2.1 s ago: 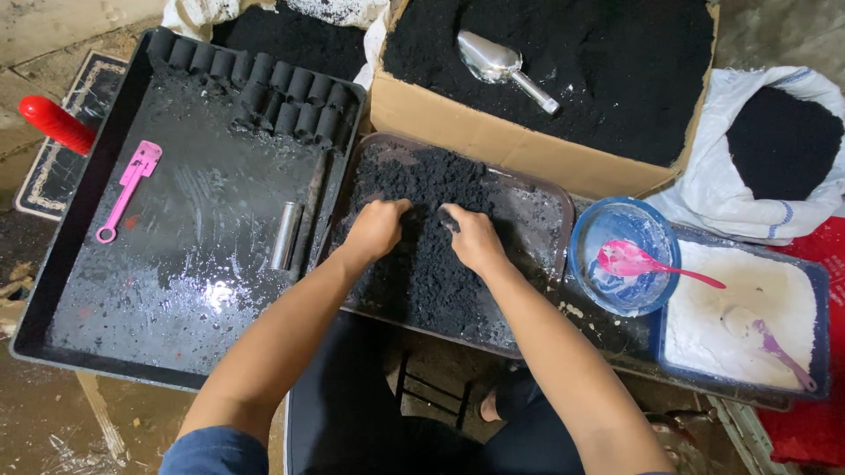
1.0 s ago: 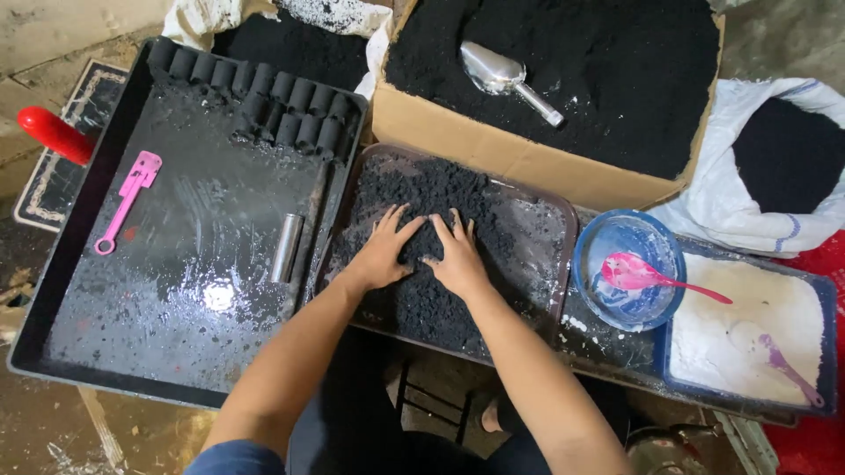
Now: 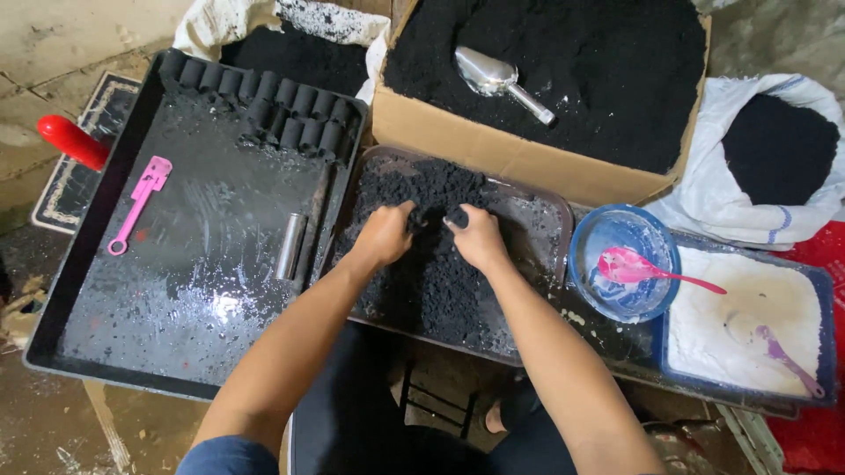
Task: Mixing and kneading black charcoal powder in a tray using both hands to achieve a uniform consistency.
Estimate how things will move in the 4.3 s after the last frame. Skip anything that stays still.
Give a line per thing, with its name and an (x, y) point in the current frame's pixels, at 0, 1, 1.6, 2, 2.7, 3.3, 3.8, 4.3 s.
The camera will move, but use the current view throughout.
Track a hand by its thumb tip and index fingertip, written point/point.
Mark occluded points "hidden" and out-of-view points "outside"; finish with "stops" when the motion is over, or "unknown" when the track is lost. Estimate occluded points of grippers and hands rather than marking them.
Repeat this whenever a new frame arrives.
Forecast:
left hand: (407, 237)/(412, 209) (406, 236)/(410, 222) (417, 266)/(410, 207) (430, 261)/(419, 180) (402, 294)/(427, 250) (396, 242)/(412, 210) (401, 238)/(409, 209) (407, 258)/(411, 197)
right hand: (455, 221)/(457, 212) (452, 239)/(449, 236) (444, 263)/(454, 213) (447, 230)/(476, 199) (438, 288)/(433, 247) (457, 232)/(455, 212) (439, 232)/(446, 224) (431, 227)/(432, 192)

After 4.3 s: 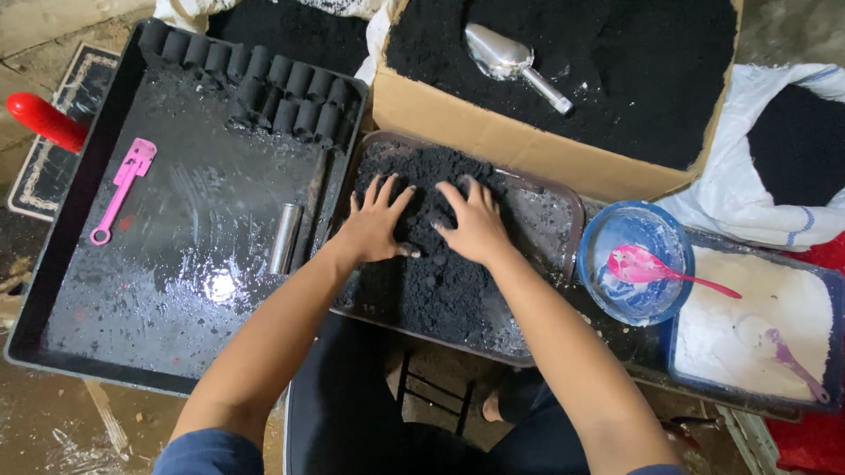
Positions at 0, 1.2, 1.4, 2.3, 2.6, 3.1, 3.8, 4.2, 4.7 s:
left hand: (410, 257)/(415, 192) (390, 261)/(400, 218) (395, 269)/(404, 227) (431, 288)/(411, 223) (430, 268)/(433, 218) (408, 242)/(422, 220) (402, 265)/(417, 222) (396, 228)/(410, 208) (412, 242)/(434, 208)
right hand: (437, 226)/(438, 188) (446, 221)/(435, 207) (461, 239)/(456, 225) (453, 268)/(490, 246) (447, 248)/(453, 225) (460, 242)/(467, 233) (453, 272)/(457, 232) (475, 237)/(475, 212) (451, 236)/(443, 207)

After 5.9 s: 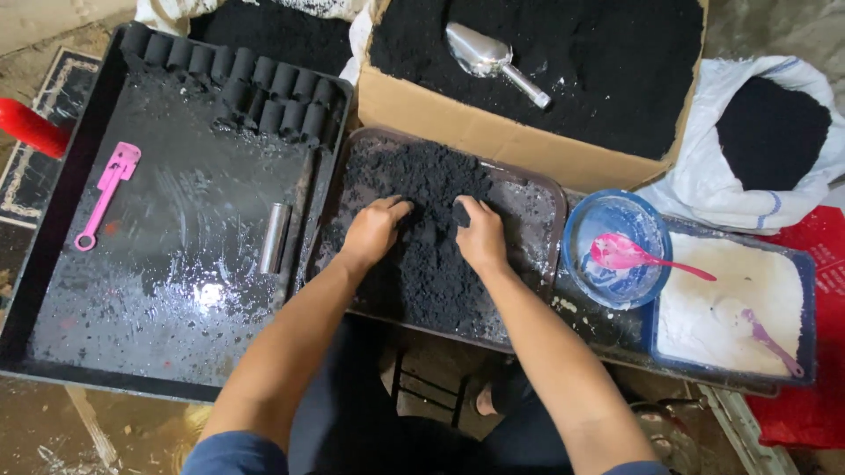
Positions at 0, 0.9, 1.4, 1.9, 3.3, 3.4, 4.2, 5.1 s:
left hand: (388, 226)/(405, 213) (386, 227)/(409, 191) (395, 220)/(411, 198) (413, 258)/(429, 212) (397, 224)/(404, 201) (396, 222)/(402, 202) (401, 280)/(381, 216) (376, 245)/(396, 217)
right hand: (463, 225)/(455, 202) (456, 235)/(452, 212) (451, 229)/(449, 224) (429, 267)/(434, 216) (449, 226)/(453, 209) (449, 227)/(454, 212) (447, 268)/(486, 240) (465, 253)/(451, 231)

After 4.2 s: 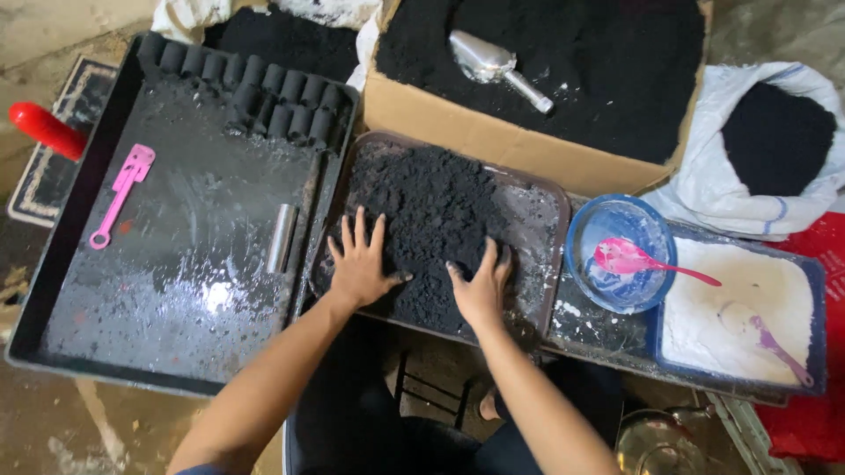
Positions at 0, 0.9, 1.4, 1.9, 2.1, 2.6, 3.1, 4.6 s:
left hand: (402, 281)/(383, 217) (379, 247)/(399, 219) (397, 237)/(407, 218) (393, 292)/(396, 229) (377, 305)/(392, 236) (395, 251)/(416, 209) (405, 228)/(410, 215) (422, 222)/(426, 182)
right hand: (447, 269)/(486, 242) (466, 254)/(452, 233) (461, 227)/(457, 212) (442, 278)/(466, 232) (438, 316)/(453, 252) (453, 257)/(441, 220) (462, 233)/(459, 216) (425, 244)/(437, 196)

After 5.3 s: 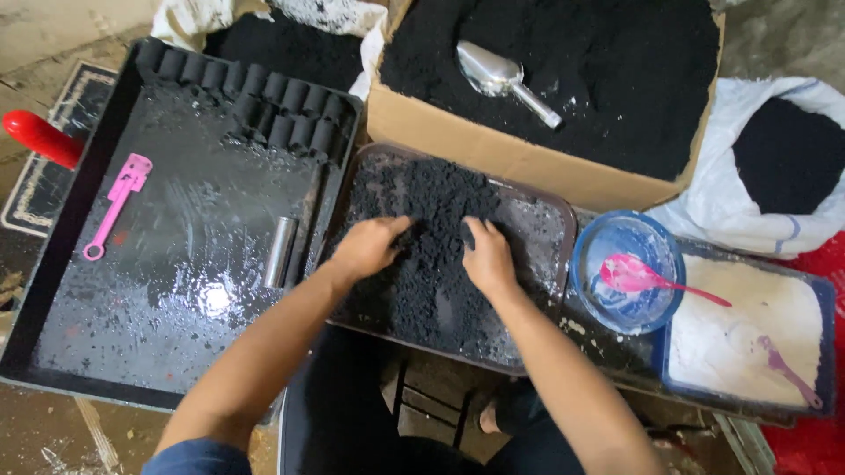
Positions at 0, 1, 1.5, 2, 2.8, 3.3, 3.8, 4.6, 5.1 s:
left hand: (395, 253)/(401, 237) (408, 282)/(409, 212) (406, 281)/(409, 210) (405, 281)/(406, 211) (394, 274)/(364, 222) (406, 239)/(374, 196) (409, 235)/(390, 190) (419, 221)/(431, 206) (419, 213)/(438, 206)
right hand: (471, 246)/(466, 222) (421, 228)/(422, 195) (428, 227)/(434, 193) (412, 211)/(411, 188) (372, 224)/(361, 213) (406, 184)/(402, 168) (444, 215)/(444, 187) (439, 227)/(438, 213) (439, 234)/(449, 203)

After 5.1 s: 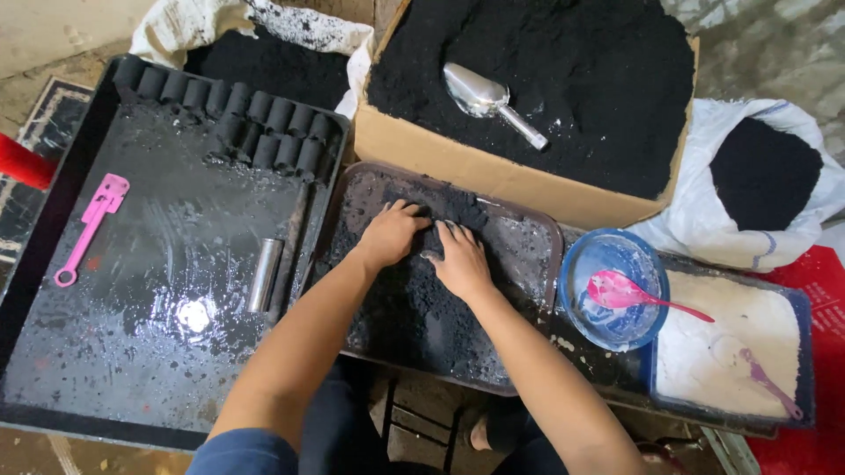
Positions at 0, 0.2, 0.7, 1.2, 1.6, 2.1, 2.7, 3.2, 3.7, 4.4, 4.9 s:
left hand: (409, 234)/(428, 226) (416, 227)/(425, 225) (405, 237)/(419, 226) (397, 276)/(400, 228) (388, 228)/(378, 189) (419, 223)/(425, 206) (379, 242)/(371, 222) (366, 283)/(339, 261) (395, 264)/(386, 242) (400, 313)/(373, 276) (405, 359)/(412, 281)
right hand: (429, 255)/(439, 223) (431, 250)/(440, 225) (438, 242)/(436, 231) (424, 244)/(424, 236) (474, 228)/(480, 208) (423, 241)/(415, 224) (401, 230)/(392, 216) (490, 311)/(506, 300) (424, 258)/(427, 232) (437, 333)/(447, 302) (426, 361)/(433, 300)

